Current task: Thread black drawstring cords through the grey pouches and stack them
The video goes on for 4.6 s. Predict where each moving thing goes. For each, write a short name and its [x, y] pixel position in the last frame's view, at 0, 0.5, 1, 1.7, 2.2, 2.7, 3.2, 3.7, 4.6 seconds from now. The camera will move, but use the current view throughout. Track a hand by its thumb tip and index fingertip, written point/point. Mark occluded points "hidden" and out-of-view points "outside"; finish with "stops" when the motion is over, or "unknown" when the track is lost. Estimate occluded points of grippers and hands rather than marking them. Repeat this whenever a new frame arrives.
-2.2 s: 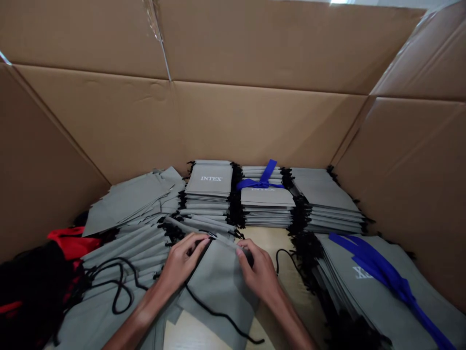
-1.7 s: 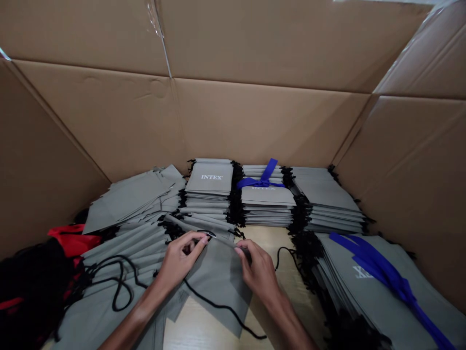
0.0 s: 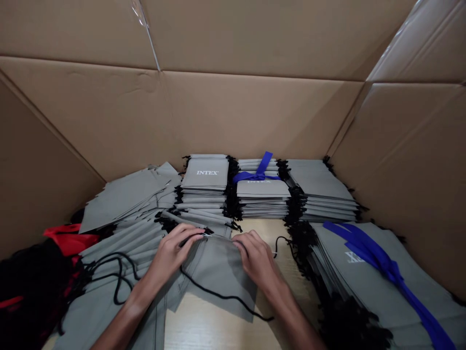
grey INTEX pouch: [218, 275] [219, 275] [219, 271] [214, 268] [216, 271] [219, 271] [214, 270] [192, 247] [184, 243]
black drawstring cord: [220, 296] [212, 295] [206, 303] [208, 303] [207, 307] [208, 308] [205, 305] [181, 263] [168, 260]
thin metal threading needle: [221, 238] [220, 242] [224, 237] [232, 236] [232, 240] [232, 241] [246, 243] [253, 233] [250, 208]
left hand: [199, 235]/[205, 233] [207, 243]/[206, 242] [207, 240]/[198, 240] [197, 236]/[188, 236] [199, 236]/[193, 235] [200, 237]/[200, 232] [199, 235]/[196, 235] [174, 217]/[169, 217] [165, 213]/[159, 215]
right hand: [237, 241]/[230, 245] [232, 244]/[225, 247] [232, 241]/[233, 239] [244, 241]/[242, 241] [243, 242]/[239, 243] [239, 243]/[238, 243] [235, 243]/[248, 241] [259, 227]/[261, 236] [264, 222]/[262, 228]

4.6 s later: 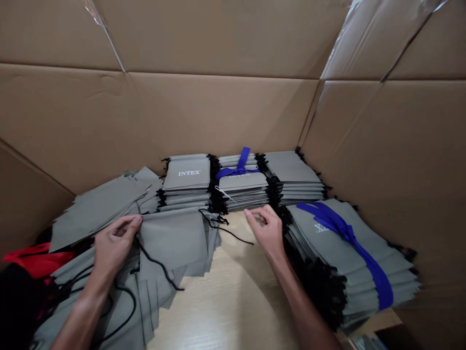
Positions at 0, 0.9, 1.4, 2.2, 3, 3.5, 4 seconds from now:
grey INTEX pouch: [172, 243] [193, 255] [189, 265] [189, 281] [150, 282] stops
black drawstring cord: [157, 262] [170, 273] [165, 288] [159, 304] [154, 250] [160, 251] [150, 258]
thin metal threading needle: [232, 199] [224, 207] [203, 209] hidden [239, 197] [236, 199] [223, 214]
left hand: [147, 215]/[141, 220] [172, 227]/[173, 215] [196, 236]/[201, 225] [210, 236]/[211, 238] unknown
right hand: [246, 210]/[245, 217] [218, 233]/[221, 230] [208, 237]/[210, 232] [238, 221]/[233, 224] [252, 210]/[243, 210] [249, 213]/[241, 214] [237, 222]/[233, 227]

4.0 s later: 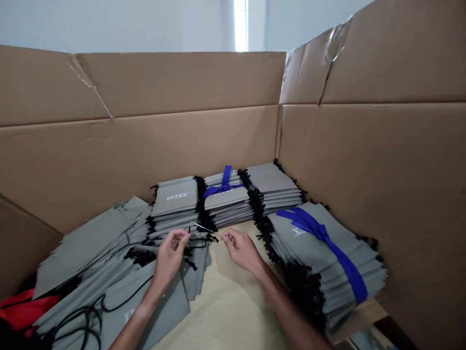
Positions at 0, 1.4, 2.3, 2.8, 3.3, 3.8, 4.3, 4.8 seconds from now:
grey INTEX pouch: [142, 306] [142, 306] [142, 306] [142, 306] [142, 306] [142, 306] [143, 334] [147, 334]
black drawstring cord: [138, 288] [127, 300] [136, 293] [134, 294] [130, 301] [174, 275] [178, 274] [178, 274]
thin metal threading needle: [210, 231] [203, 242] [203, 246] [205, 261] [201, 258] [219, 269] [214, 278] [217, 276]
left hand: [190, 232]/[186, 236] [184, 239]/[185, 237] [183, 236]/[192, 236] [185, 242]/[196, 241] [186, 243]/[197, 248] [166, 271]/[174, 266] [160, 274]/[173, 262] [166, 275]/[175, 267]
right hand: [224, 238]/[220, 243] [217, 245]/[217, 253] [210, 251]/[213, 259] [196, 249]/[198, 241] [186, 250]/[191, 253] [180, 289]/[181, 290] [167, 323]/[173, 312] [169, 323]/[174, 311]

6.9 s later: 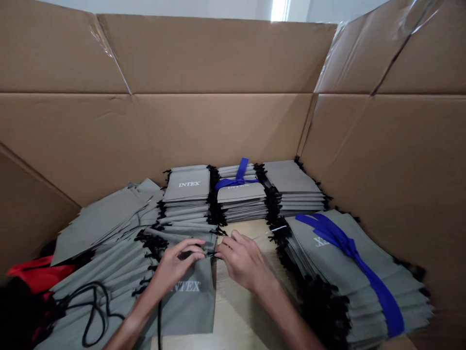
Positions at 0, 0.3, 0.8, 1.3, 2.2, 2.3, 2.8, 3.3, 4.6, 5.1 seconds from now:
grey INTEX pouch: [183, 292] [185, 292] [190, 290] [189, 292] [194, 292] [197, 293] [194, 294] [201, 291] [201, 280] [212, 273]
black drawstring cord: [159, 316] [161, 313] [163, 320] [163, 320] [168, 318] [171, 318] [171, 320] [178, 308] [179, 290] [189, 277]
thin metal threading needle: [258, 236] [260, 234] [263, 237] [259, 240] [250, 242] [248, 246] [250, 247] hidden hidden hidden
left hand: [201, 251]/[204, 246] [200, 250]/[200, 245] [203, 250]/[206, 243] [203, 249]/[206, 246] [208, 253]/[210, 256] [210, 254]/[212, 257] [208, 252]/[208, 258] [215, 249]/[217, 251] [196, 239]/[200, 240] [184, 241]/[186, 234]
right hand: [217, 253]/[219, 258] [223, 249]/[224, 253] [222, 249]/[224, 253] [216, 253]/[218, 257] [219, 254]/[212, 258] [220, 256]/[210, 260] [219, 254]/[213, 251] [226, 240]/[224, 243] [227, 240]/[224, 246] [232, 237]/[229, 241]

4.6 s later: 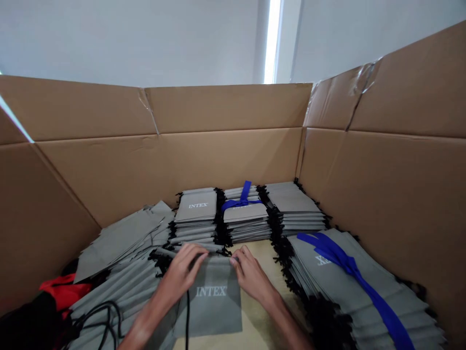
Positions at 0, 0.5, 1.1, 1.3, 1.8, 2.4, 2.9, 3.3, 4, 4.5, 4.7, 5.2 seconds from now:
grey INTEX pouch: [210, 295] [220, 291] [210, 291] [206, 292] [185, 304] [206, 285] [220, 271] [221, 271] [213, 284] stops
black drawstring cord: [188, 309] [197, 298] [189, 304] [186, 305] [162, 307] [185, 296] [199, 277] [202, 265] [198, 274] [170, 248] [176, 252] [189, 258]
thin metal threading needle: hidden hidden hidden hidden [187, 252] [198, 241] [216, 230] [214, 230] [203, 241] [204, 240] [206, 238] [202, 240]
left hand: [205, 256]/[208, 258] [194, 258]/[195, 253] [186, 253]/[185, 250] [187, 254]/[186, 252] [184, 253]/[177, 255] [184, 251]/[186, 248] [182, 320]/[192, 327] [201, 312]/[199, 317] [197, 243]/[195, 242] [140, 233]/[133, 233] [152, 232]/[148, 232] [195, 243]/[190, 244]
right hand: [233, 259]/[231, 266] [238, 257]/[235, 261] [235, 257]/[233, 264] [232, 259]/[231, 267] [222, 271]/[222, 282] [231, 256]/[230, 265] [243, 247]/[242, 255] [242, 248]/[241, 255] [235, 254]/[235, 264] stops

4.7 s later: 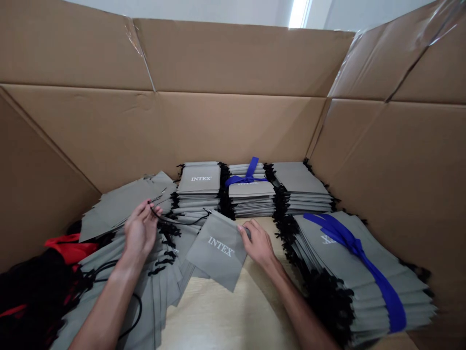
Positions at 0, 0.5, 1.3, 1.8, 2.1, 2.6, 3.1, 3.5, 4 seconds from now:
grey INTEX pouch: [219, 250] [217, 250] [214, 263] [223, 266] [227, 262] [222, 264] [216, 265] stops
black drawstring cord: [178, 222] [193, 228] [193, 229] [192, 238] [189, 243] [188, 245] [195, 228] [195, 228] [200, 227]
thin metal threading needle: [209, 211] [205, 213] [203, 217] [203, 222] [203, 223] [205, 222] stops
left hand: [153, 201]/[150, 201] [199, 215]/[193, 216] [198, 216]/[194, 217] [199, 219]/[195, 219] [199, 222]/[191, 219] [200, 221]/[201, 221] [192, 224]/[203, 217] [197, 223]/[204, 216] [199, 226]/[208, 219]
right hand: [239, 227]/[239, 234] [238, 227]/[237, 234] [234, 229]/[242, 243] [230, 234]/[238, 246] [229, 236]/[238, 248] [230, 234]/[238, 247] [233, 233]/[241, 245] stops

